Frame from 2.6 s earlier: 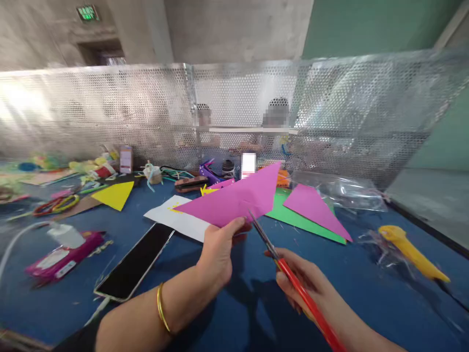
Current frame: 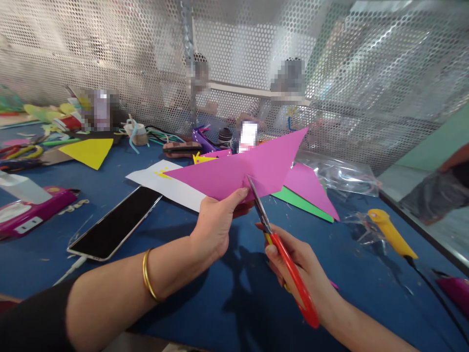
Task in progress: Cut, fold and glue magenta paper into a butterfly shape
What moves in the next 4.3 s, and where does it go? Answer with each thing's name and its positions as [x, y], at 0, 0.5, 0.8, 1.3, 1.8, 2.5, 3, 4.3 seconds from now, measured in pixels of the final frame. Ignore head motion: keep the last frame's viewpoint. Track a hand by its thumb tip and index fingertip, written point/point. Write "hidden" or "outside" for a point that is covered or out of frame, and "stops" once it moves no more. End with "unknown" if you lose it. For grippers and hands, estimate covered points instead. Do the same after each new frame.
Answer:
folded magenta paper: [240, 177] [243, 177] [244, 177] [244, 178] [244, 177] [246, 180] [246, 179] [250, 181]
left hand: [252, 188]/[247, 188] [253, 190]/[249, 189] [254, 191]/[250, 189] [255, 191]/[250, 191] [252, 187]/[246, 187] [256, 192]/[250, 195] [256, 192]/[251, 193] [259, 194]/[249, 198]
right hand: [264, 239]/[254, 241] [266, 241]/[260, 246] [266, 240]/[255, 241] [262, 241]/[254, 234] [267, 240]/[255, 228] [268, 235]/[259, 234] [267, 237]/[258, 234] [270, 240]/[259, 241]

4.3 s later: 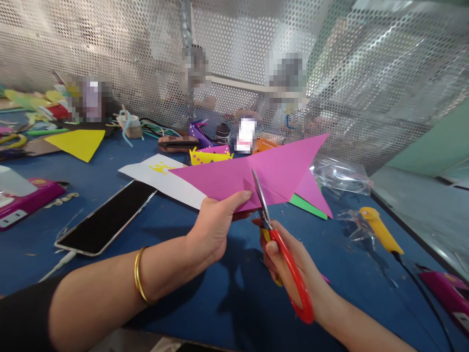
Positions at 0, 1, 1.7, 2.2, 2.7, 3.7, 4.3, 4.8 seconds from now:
right hand: [266, 235]/[255, 237] [276, 238]/[266, 251] [273, 239]/[259, 241] [269, 239]/[257, 231] [270, 238]/[257, 230] [280, 239]/[253, 222] [270, 236]/[253, 228] [271, 236]/[258, 240]

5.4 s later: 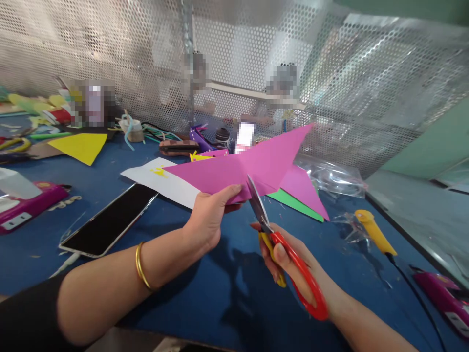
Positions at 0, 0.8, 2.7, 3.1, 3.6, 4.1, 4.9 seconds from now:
folded magenta paper: [242, 172] [239, 165] [269, 205] [256, 223] [255, 223] [252, 223] [242, 199]
scissors with red and yellow handles: [276, 241] [314, 248] [320, 207] [303, 215] [299, 214] [296, 216] [312, 210]
left hand: [242, 183]/[239, 185] [235, 175]/[234, 175] [256, 197]/[248, 191] [270, 227]/[265, 225] [270, 229]/[264, 227] [270, 227]/[267, 226] [256, 203]/[251, 206]
right hand: [272, 242]/[252, 228] [306, 247]/[314, 230] [291, 210]/[294, 205] [278, 217]/[289, 223] [276, 218]/[283, 217] [273, 220]/[278, 216] [291, 216]/[291, 200]

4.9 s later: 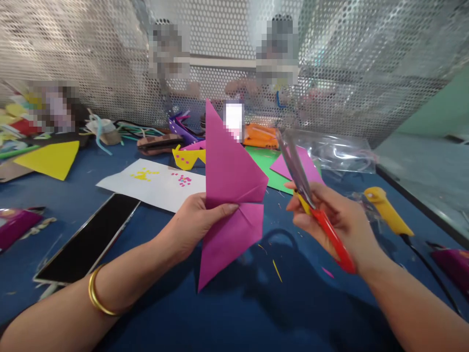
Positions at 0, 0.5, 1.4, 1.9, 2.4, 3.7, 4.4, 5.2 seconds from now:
folded magenta paper: [229, 200] [212, 186] [221, 196] [228, 209] [230, 207] [245, 206] stops
scissors with red and yellow handles: [311, 206] [308, 226] [305, 230] [293, 235] [291, 236] [287, 242] stops
left hand: [244, 205]/[241, 205] [226, 189]/[224, 187] [235, 201]/[232, 199] [242, 210]/[238, 209] [244, 215]/[238, 209] [249, 220]/[247, 207] stops
right hand: [287, 216]/[286, 194] [290, 241]/[279, 215] [288, 249]/[279, 230] [278, 254]/[273, 238] [271, 253]/[271, 238] [274, 261]/[274, 248] [274, 262]/[279, 253] [276, 263]/[287, 254]

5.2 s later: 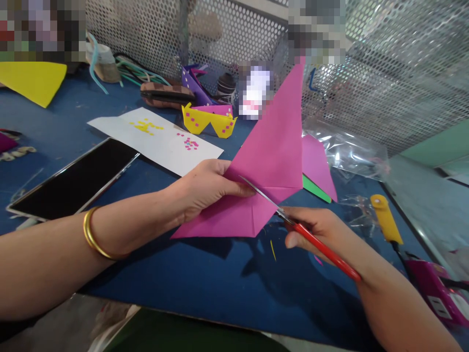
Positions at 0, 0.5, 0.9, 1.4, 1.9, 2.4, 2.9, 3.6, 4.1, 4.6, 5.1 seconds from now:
folded magenta paper: [259, 179] [260, 179] [224, 153] [233, 180] [241, 189] [243, 201] [243, 212] [253, 232] [248, 240] stops
scissors with red and yellow handles: [296, 226] [296, 225] [339, 202] [317, 187] [326, 194] stops
left hand: [262, 193]/[259, 184] [262, 193]/[260, 183] [247, 161]/[236, 156] [256, 183]/[246, 179] [259, 195]/[251, 185] [263, 207]/[255, 194] [260, 214]/[255, 207] [251, 251]/[258, 256] [259, 237]/[256, 238] [262, 236]/[254, 238] [264, 230]/[255, 238]
right hand: [280, 241]/[286, 236] [283, 244]/[278, 227] [320, 207]/[319, 189] [314, 187]/[321, 182] [284, 189]/[278, 186] [284, 197]/[277, 189] [279, 214]/[273, 217] [277, 252]/[266, 246] [275, 242]/[268, 247] [275, 239]/[276, 252] [275, 236]/[277, 249]

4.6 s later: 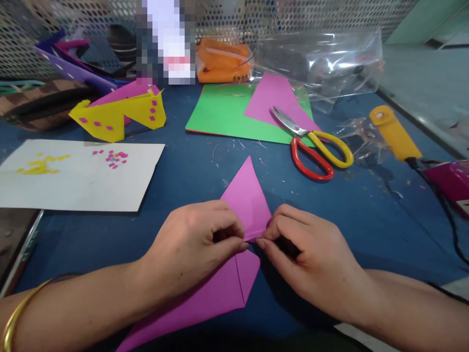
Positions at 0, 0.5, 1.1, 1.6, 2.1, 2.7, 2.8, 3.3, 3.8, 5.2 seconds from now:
folded magenta paper: [227, 252] [228, 252] [234, 244] [234, 244] [232, 249] [234, 248] [233, 249] [234, 249] [234, 246] [239, 227]
left hand: [247, 238]/[237, 247] [246, 231]/[239, 245] [249, 229]/[234, 243] [246, 229]/[233, 243] [246, 234]/[240, 243] [243, 228]/[237, 244] [243, 229]/[235, 244] [243, 229]/[230, 243] [245, 230]/[244, 238] [245, 283]/[252, 249]
right hand: [263, 235]/[269, 250] [263, 230]/[271, 243] [270, 238]/[272, 242] [273, 231]/[273, 232] [265, 232]/[270, 241] [269, 231]/[274, 241] [270, 230]/[275, 241] [267, 228]/[275, 240] [264, 227]/[271, 235] [270, 286]/[256, 251]

